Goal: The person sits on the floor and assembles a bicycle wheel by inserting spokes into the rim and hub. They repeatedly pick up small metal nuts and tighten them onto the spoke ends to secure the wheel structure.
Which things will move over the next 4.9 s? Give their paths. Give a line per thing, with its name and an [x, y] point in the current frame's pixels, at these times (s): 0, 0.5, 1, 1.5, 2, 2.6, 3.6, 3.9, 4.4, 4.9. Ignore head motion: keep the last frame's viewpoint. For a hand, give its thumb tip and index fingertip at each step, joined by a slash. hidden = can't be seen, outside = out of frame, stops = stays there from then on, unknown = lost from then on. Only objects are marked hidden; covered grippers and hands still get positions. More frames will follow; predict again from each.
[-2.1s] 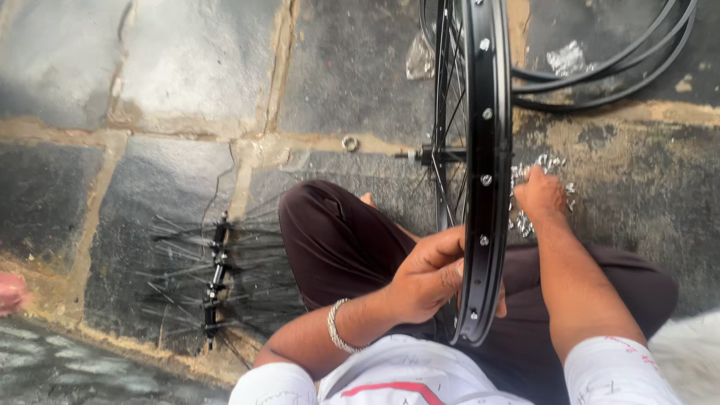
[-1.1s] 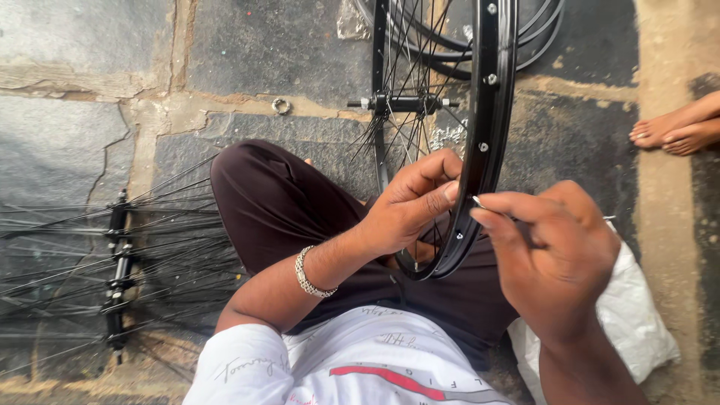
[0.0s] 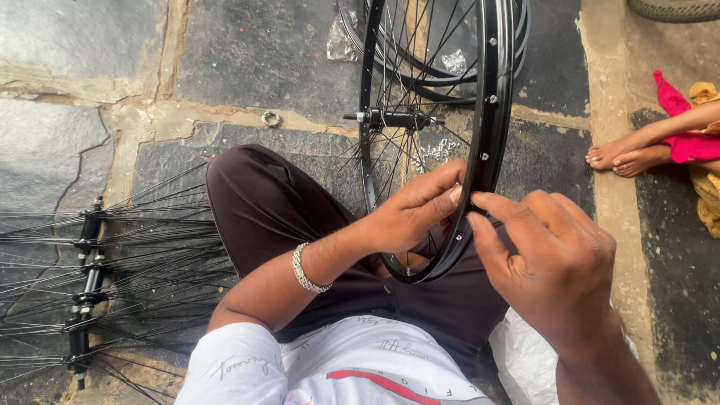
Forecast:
black spoked bicycle wheel: [439, 121] [428, 101] [432, 106] [429, 102] [429, 102] [430, 107] [432, 114] [443, 115] [430, 130] [429, 129]
small silver spoke nut: hidden hidden hidden hidden hidden [428, 199] [440, 216] [453, 202] [466, 189] [476, 189]
left hand: [459, 190]/[479, 190] [436, 191]/[459, 181] [429, 183]/[449, 185] [421, 178]/[438, 178] [421, 180]/[436, 189] [420, 189]/[433, 202] [430, 197]/[435, 167] [431, 217]/[439, 200] [422, 214]/[437, 199] [416, 201]/[412, 184]
right hand: [476, 213]/[484, 200] [479, 215]/[492, 192] [482, 211]/[491, 195] [484, 206]/[495, 213] [487, 202]/[498, 210] [508, 210]/[509, 214] [463, 236]/[440, 237] [437, 223]/[444, 210] [442, 220]/[455, 204] [452, 220]/[464, 209]

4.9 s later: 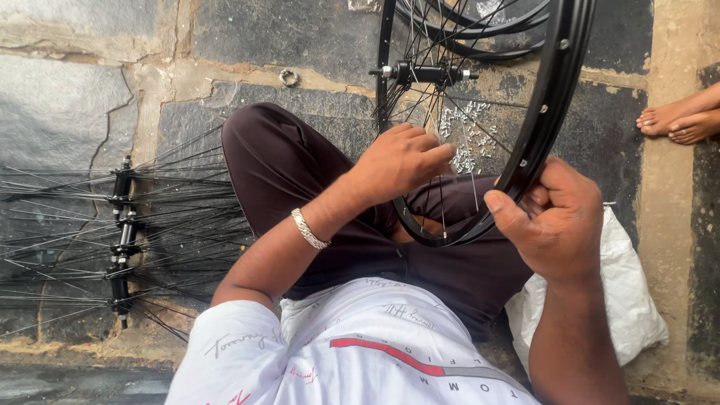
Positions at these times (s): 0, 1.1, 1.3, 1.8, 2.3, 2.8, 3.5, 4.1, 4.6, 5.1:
small silver spoke nut: [523, 163] [494, 160] [494, 159] [493, 159] [495, 157] [498, 153] [487, 159] [490, 159] [500, 164] [514, 159]
left hand: [448, 174]/[445, 155] [466, 183]/[475, 193] [468, 181]/[474, 193] [467, 180]/[477, 195] [468, 180]/[478, 190] [468, 181]/[481, 181] [466, 180]/[488, 177] [470, 178]/[489, 176] [476, 186]/[484, 194] [480, 178]/[496, 188]
right hand: [490, 198]/[506, 186] [438, 271]/[428, 268] [486, 241]/[475, 239] [500, 213]/[509, 210] [481, 201]/[498, 193] [483, 198]/[497, 190] [484, 197]/[496, 191] [487, 196]/[494, 191] [470, 206]/[500, 196] [410, 233]/[415, 224]

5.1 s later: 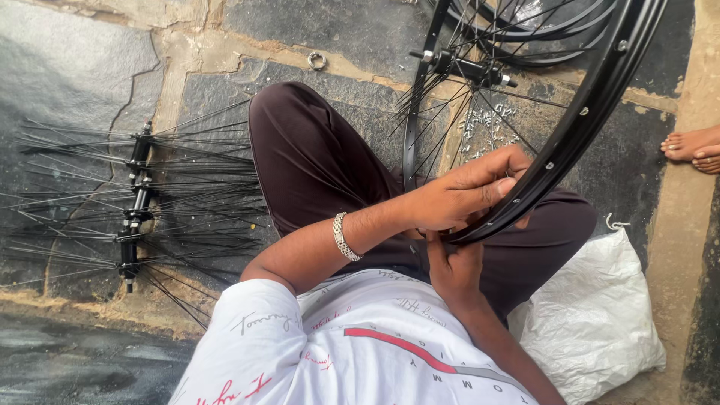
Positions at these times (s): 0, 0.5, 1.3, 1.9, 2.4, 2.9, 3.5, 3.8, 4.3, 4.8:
black spoked bicycle wheel: [512, 92] [503, 86] [525, 101] [517, 102] [514, 103] [555, 80] [541, 45] [524, 38] [521, 40] [536, 44]
left hand: [514, 180]/[529, 192] [580, 103]/[590, 133] [471, 158]/[452, 185] [429, 92]/[435, 81] [424, 97]/[434, 89] [479, 139]/[480, 125] [511, 159]/[511, 184] [496, 144]/[499, 173] [485, 119]/[505, 121] [489, 161]/[501, 167]
right hand: [429, 230]/[435, 221] [456, 219]/[463, 213] [464, 214]/[471, 187] [462, 218]/[467, 215] [470, 207]/[472, 205] [497, 177]/[502, 184] [546, 204]/[539, 181] [475, 156]/[487, 139] [491, 159]/[486, 155] [488, 155]/[484, 149]

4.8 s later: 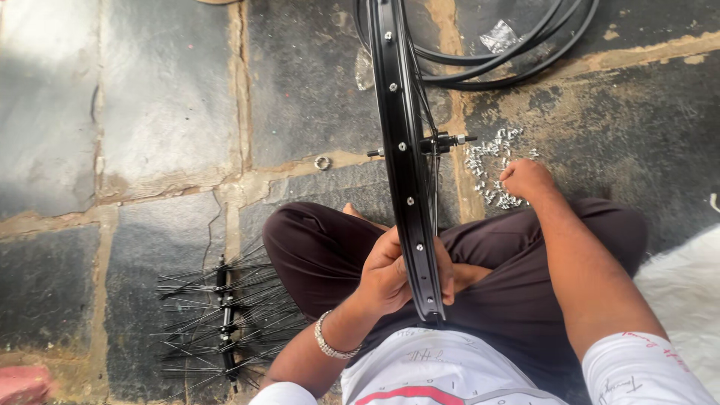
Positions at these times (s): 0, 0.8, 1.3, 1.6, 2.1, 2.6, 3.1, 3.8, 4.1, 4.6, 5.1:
black spoked bicycle wheel: [411, 146] [409, 169] [408, 175] [398, 176] [400, 176] [399, 173] [391, 169] [385, 169] [390, 166] [398, 164] [403, 164]
small silver spoke nut: hidden hidden hidden hidden hidden [499, 251] [424, 257] hidden hidden hidden hidden
left hand: [407, 255]/[428, 251] [405, 223]/[424, 236] [412, 234]/[430, 240] [404, 236]/[422, 241] [408, 235]/[422, 245] [411, 232]/[429, 241] [411, 231]/[429, 243] [402, 229]/[424, 239] [414, 241]/[437, 237] [420, 233]/[445, 235] [427, 228]/[446, 236]
right hand: [506, 185]/[501, 180] [513, 238]/[502, 237] [486, 262]/[484, 260] [486, 262]/[483, 256] [490, 260]/[477, 255] [509, 261]/[503, 247] [425, 263]/[438, 258] [412, 256]/[419, 257] [427, 258]/[423, 255] [421, 255]/[421, 258] [425, 256]/[430, 255]

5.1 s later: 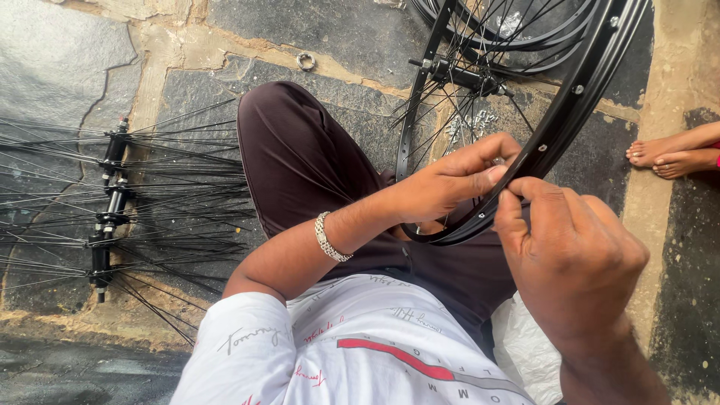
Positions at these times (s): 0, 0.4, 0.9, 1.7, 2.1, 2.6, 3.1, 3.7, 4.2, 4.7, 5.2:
black spoked bicycle wheel: [509, 92] [507, 91] [504, 93] [504, 95] [493, 98] [487, 95] [495, 91] [512, 95] [511, 98] [502, 106] [482, 104]
small silver spoke nut: hidden hidden hidden hidden hidden hidden [454, 244] hidden hidden hidden [544, 212]
left hand: [502, 168]/[511, 183] [506, 162]/[526, 174] [501, 168]/[504, 186] [505, 163]/[520, 180] [487, 169]/[500, 186] [481, 157]/[496, 176] [514, 129]/[537, 137] [491, 163]/[499, 120] [487, 181]/[490, 160] [492, 186]/[499, 201] [490, 166]/[506, 174]
right hand: [510, 194]/[526, 193] [509, 185]/[520, 185] [499, 187]/[516, 183] [497, 189]/[520, 185] [499, 217]/[524, 217] [432, 281]/[420, 278] [454, 248]/[448, 242] [525, 207]/[529, 198] [533, 194]/[539, 187] [570, 183]/[575, 174] [543, 216]/[548, 211]

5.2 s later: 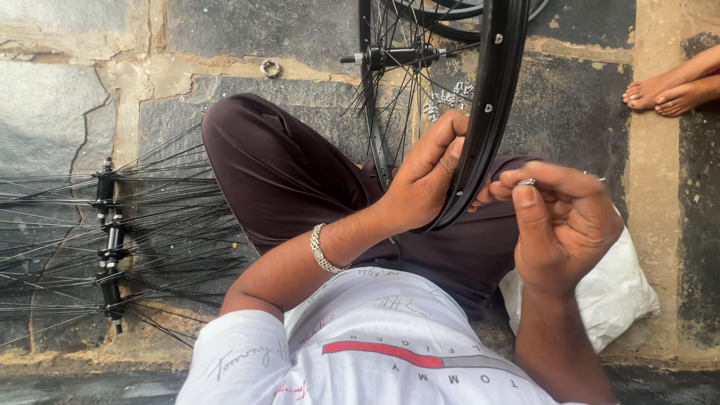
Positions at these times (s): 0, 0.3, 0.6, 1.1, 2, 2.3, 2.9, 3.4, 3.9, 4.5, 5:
black spoked bicycle wheel: [441, 77] [442, 75] [445, 73] [443, 74] [440, 44] [449, 29] [452, 27] [453, 24] [457, 20] stops
small silver spoke nut: [526, 181] [521, 179] [487, 162] hidden hidden hidden hidden hidden hidden hidden hidden
left hand: [460, 141]/[481, 146] [459, 142]/[483, 145] [461, 143]/[481, 150] [463, 147]/[479, 157] [455, 140]/[484, 144] [443, 147]/[470, 133] [442, 142]/[470, 127] [438, 137]/[469, 121] [439, 134]/[468, 127] [441, 142]/[470, 131] [446, 141]/[476, 128]
right hand: [526, 185]/[530, 179] [521, 177]/[533, 175] [480, 166]/[501, 164] [467, 169]/[493, 161] [482, 172]/[501, 157] [491, 165]/[512, 147] [500, 163]/[517, 135] [502, 168]/[519, 146] [507, 168]/[525, 145] stops

